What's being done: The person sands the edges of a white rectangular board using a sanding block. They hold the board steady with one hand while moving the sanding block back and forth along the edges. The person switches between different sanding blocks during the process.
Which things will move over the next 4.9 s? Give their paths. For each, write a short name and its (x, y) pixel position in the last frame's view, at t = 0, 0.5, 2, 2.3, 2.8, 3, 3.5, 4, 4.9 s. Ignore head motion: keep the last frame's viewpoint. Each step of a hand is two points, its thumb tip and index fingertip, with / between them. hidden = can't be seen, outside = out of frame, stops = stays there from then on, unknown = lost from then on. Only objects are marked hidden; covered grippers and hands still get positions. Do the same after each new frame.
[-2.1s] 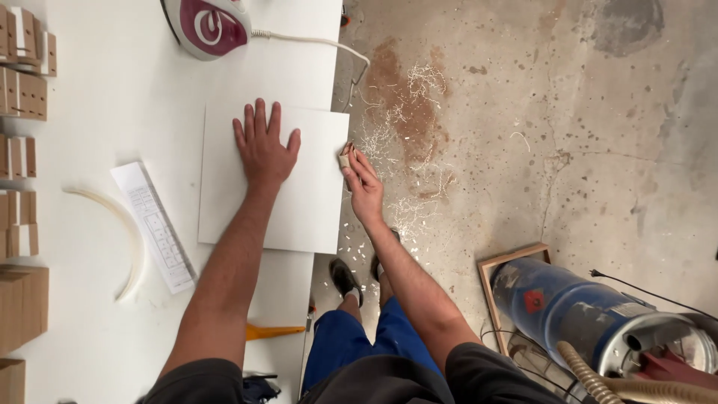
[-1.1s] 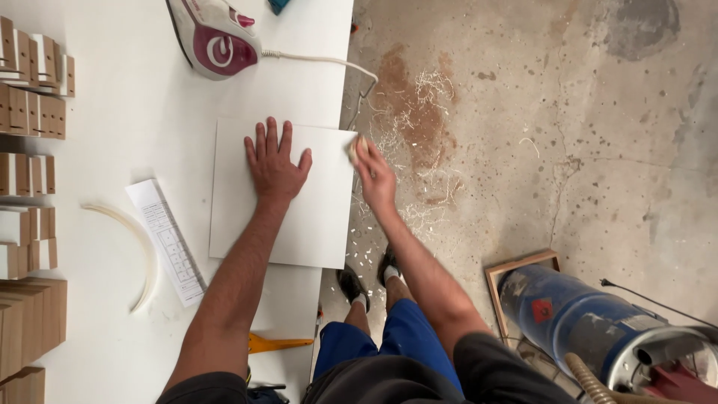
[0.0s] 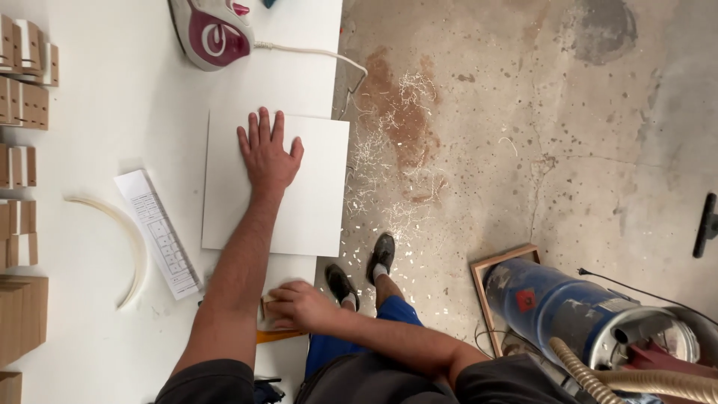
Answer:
wooden sanding block: (280, 310) (287, 305) (282, 311) (280, 308) (346, 182) (346, 141) (347, 157) (349, 123) (343, 136)
right hand: (276, 310)/(269, 303) (358, 111)/(356, 110) (286, 328)/(282, 301) (281, 312)/(282, 306) (351, 197)/(352, 179) (349, 161)/(353, 142) (347, 162)/(350, 144) (350, 143)/(352, 124) (347, 158)/(344, 142)

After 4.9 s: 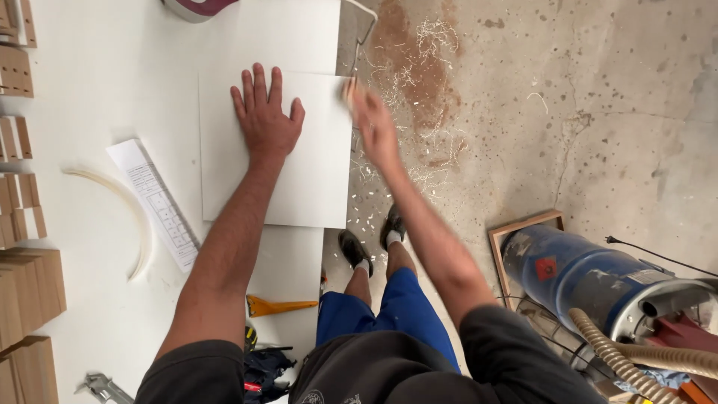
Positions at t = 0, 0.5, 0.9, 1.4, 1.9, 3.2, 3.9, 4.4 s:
wooden sanding block: (352, 95) (296, 264) stops
right hand: (356, 121)/(352, 102) (300, 271)/(294, 259) (363, 97)/(353, 78) (366, 81)/(353, 84) (355, 91)/(354, 97) (368, 115)/(350, 90) (372, 131)/(350, 112) (369, 160)/(348, 149)

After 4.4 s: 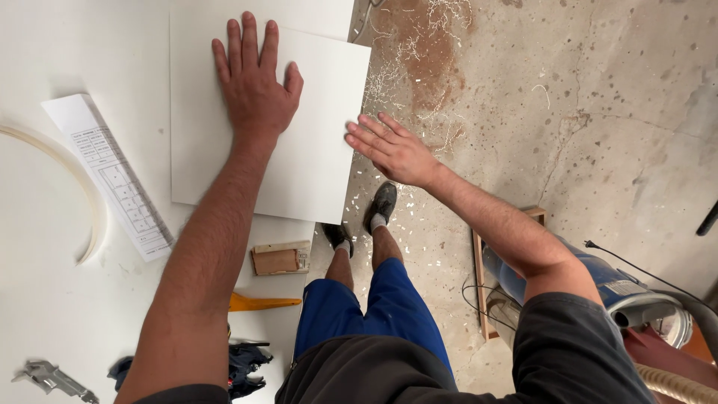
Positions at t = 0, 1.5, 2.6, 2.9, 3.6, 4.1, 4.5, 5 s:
wooden sanding block: (280, 258) (309, 231) (347, 206) (358, 146) (355, 163) (362, 126) (372, 53) (370, 79)
right hand: (371, 151)/(349, 138) (308, 255)/(310, 233) (344, 222)/(351, 207) (355, 163)/(353, 150) (358, 171)/(365, 152) (359, 131)/(366, 112) (370, 73)/(382, 50) (366, 87)/(374, 69)

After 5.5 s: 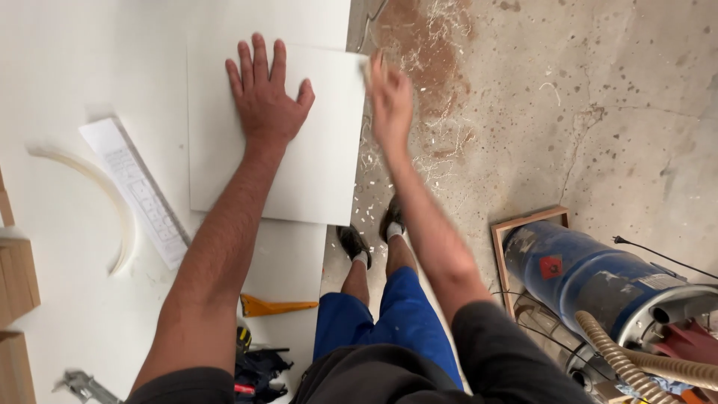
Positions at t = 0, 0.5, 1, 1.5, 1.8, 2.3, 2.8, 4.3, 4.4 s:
wooden sanding block: (374, 74) (375, 57) (358, 176) (355, 200) (355, 200) (354, 223) (363, 133) (351, 65) (349, 137)
right hand: (385, 95)/(385, 92) (369, 83)/(373, 65) (356, 190)/(358, 175) (350, 213)/(347, 203) (355, 217)/(350, 210) (357, 229)/(351, 216) (360, 140)/(357, 129) (343, 88)/(354, 72) (334, 158)/(344, 143)

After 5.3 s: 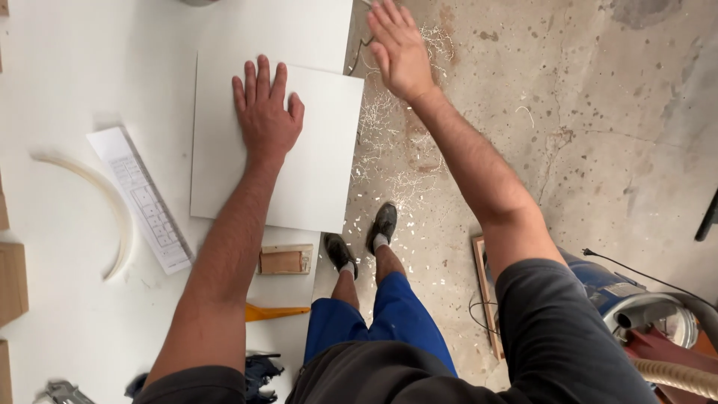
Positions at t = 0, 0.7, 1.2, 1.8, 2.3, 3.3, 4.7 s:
white rectangular board: (275, 146) (275, 146) (275, 146) (275, 146) (275, 146) (267, 164) (292, 137)
left hand: (292, 92)/(283, 62) (291, 94)/(280, 63) (290, 94)/(279, 63) (291, 95)/(282, 65) (288, 95)/(277, 67) (20, 126)/(114, 111) (227, 167)/(209, 150)
right hand: (370, 51)/(362, 35) (342, 229)/(349, 208) (347, 152)/(348, 158) (366, 76)/(358, 90) (323, 147)/(334, 141) (397, 177)/(414, 159) (343, 127)/(352, 129)

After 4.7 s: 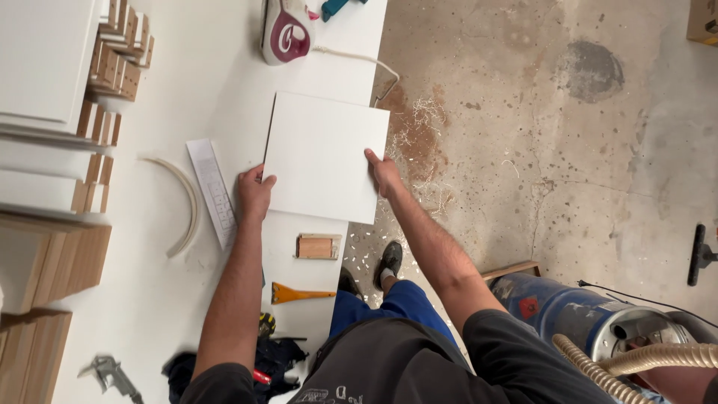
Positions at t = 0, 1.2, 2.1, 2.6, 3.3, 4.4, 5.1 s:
wooden sanding block: (319, 246) (319, 246) (319, 246) (319, 246) (319, 246) (321, 245) (399, 233)
teal edge trimmer: (261, 278) (345, 248) (376, 224) (379, 194) (436, 76) hidden hidden
left hand: (275, 178)/(262, 166) (345, 252)/(340, 242) (343, 159)/(330, 140) stops
right hand: (364, 149)/(369, 155) (350, 240)/(358, 212) (370, 222)/(377, 207) (372, 203)/(379, 190) (434, 81)/(440, 78) (308, 260)/(301, 246) (411, 226)/(405, 215)

